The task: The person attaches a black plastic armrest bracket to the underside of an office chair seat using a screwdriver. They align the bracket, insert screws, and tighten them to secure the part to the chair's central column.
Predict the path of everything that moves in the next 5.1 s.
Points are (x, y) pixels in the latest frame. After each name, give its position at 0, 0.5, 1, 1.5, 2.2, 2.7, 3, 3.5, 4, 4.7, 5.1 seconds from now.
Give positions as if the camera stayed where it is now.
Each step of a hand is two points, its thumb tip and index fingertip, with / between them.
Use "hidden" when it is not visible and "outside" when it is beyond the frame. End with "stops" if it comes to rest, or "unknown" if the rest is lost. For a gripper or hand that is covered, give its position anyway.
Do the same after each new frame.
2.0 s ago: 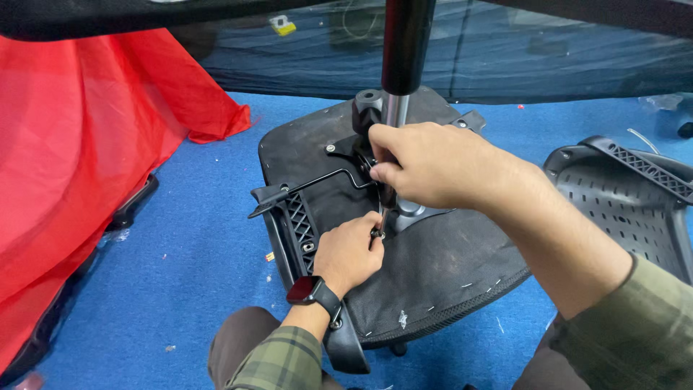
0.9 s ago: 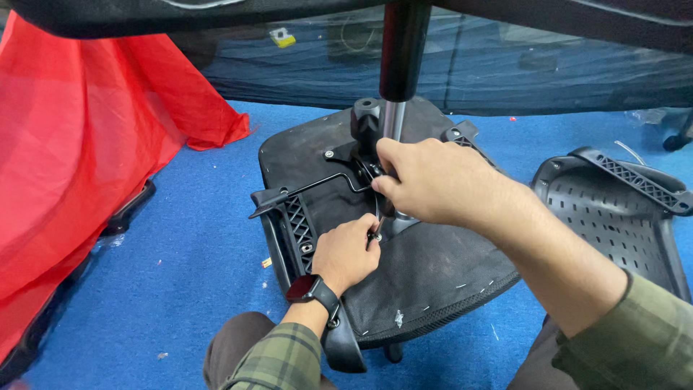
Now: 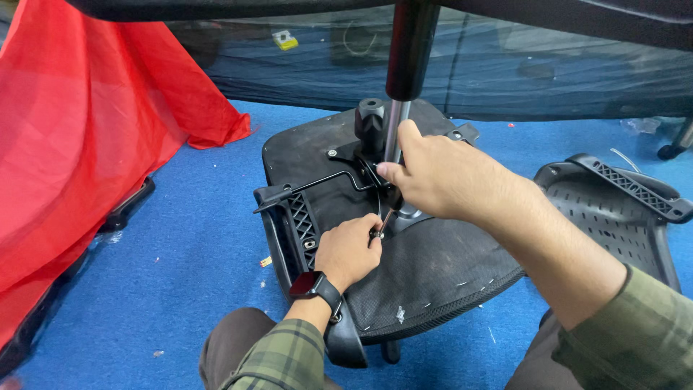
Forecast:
black-handled screwdriver: (395, 197) (383, 184) (391, 189) (393, 185) (386, 204) (382, 182) (386, 197) (386, 197) (384, 203) (386, 182) (390, 196)
right hand: (388, 167)/(417, 151) (375, 198)/(369, 179) (390, 196)/(377, 188) (388, 203)/(382, 187) (372, 184)/(400, 159) (366, 194)/(376, 160) (379, 189)/(382, 179) (381, 190)/(383, 174) (374, 185)/(390, 179) (377, 194)/(387, 176) (374, 168)/(412, 157)

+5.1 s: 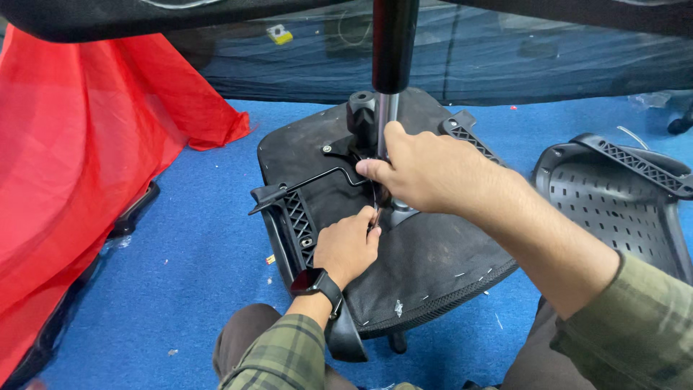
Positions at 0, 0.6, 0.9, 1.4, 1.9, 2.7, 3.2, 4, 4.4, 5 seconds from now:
right hand: (367, 166)/(405, 152) (377, 169)/(399, 149) (387, 193)/(371, 182) (389, 187)/(383, 176) (382, 197)/(369, 178) (373, 179)/(391, 169) (369, 196)/(363, 182) (370, 187)/(370, 171) (371, 191)/(374, 176) (371, 203)/(355, 174)

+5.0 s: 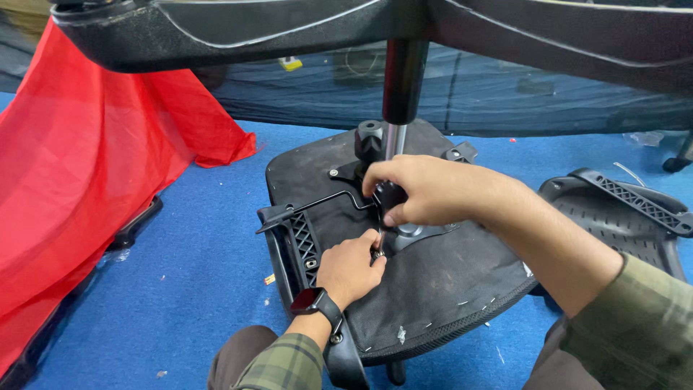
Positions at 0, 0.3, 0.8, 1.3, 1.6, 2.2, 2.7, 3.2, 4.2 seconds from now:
black-handled screwdriver: (388, 204) (384, 219) (388, 211) (396, 202) (388, 218) (389, 202) (416, 191) (426, 192) (416, 199)
right hand: (379, 225)/(363, 196) (380, 207)/(396, 191) (381, 193)/(398, 182) (386, 217)/(386, 199) (376, 200)/(400, 188) (385, 213)/(378, 186) (418, 182)/(427, 161) (425, 176)/(441, 157) (412, 184)/(430, 159)

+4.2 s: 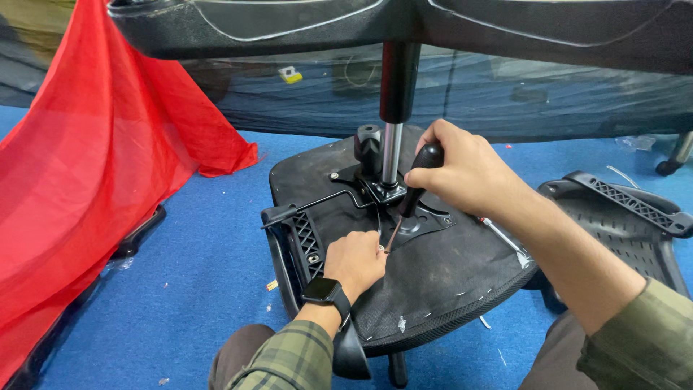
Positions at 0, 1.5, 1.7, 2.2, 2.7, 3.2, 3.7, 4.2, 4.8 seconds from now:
black-handled screwdriver: (415, 193) (401, 200) (401, 201) (403, 202) (401, 202) (393, 195) (385, 207) (388, 202) (383, 212)
right hand: (410, 178)/(428, 155) (399, 180)/(413, 167) (393, 177)/(413, 177) (393, 176)/(422, 175) (388, 176)/(421, 178) (392, 203)/(384, 168) (366, 188)/(377, 166) (380, 176)/(411, 169) (374, 191)/(390, 180)

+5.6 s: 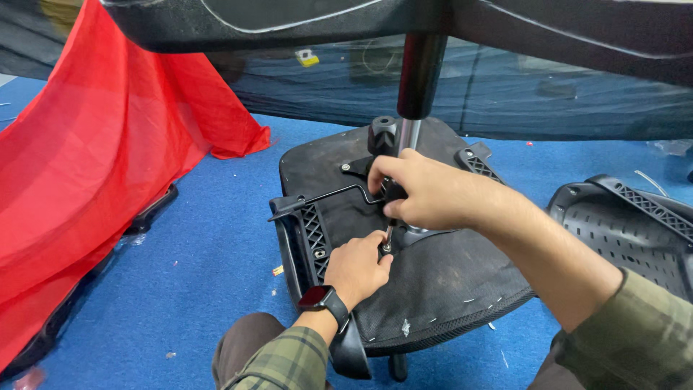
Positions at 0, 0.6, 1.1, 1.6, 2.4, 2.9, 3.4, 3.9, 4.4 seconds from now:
right hand: (390, 214)/(375, 190) (389, 202)/(386, 180) (382, 208)/(385, 191) (383, 206)/(380, 196) (386, 188)/(407, 185) (401, 186)/(418, 178) (389, 185)/(410, 175) (396, 188)/(411, 177) (393, 176)/(403, 165)

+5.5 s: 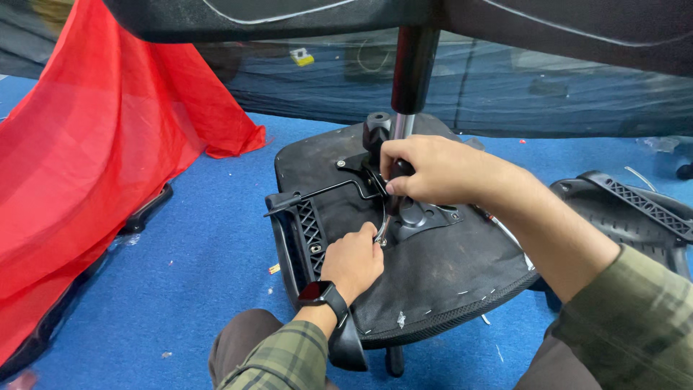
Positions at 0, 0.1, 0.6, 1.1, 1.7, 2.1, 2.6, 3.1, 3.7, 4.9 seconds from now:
right hand: (388, 192)/(389, 176) (378, 198)/(370, 175) (382, 180)/(410, 154) (402, 179)/(414, 168) (374, 206)/(364, 181) (379, 205)/(377, 190) (366, 199)/(368, 170) (393, 164)/(424, 159) (377, 209)/(368, 191) (392, 181)/(413, 174)

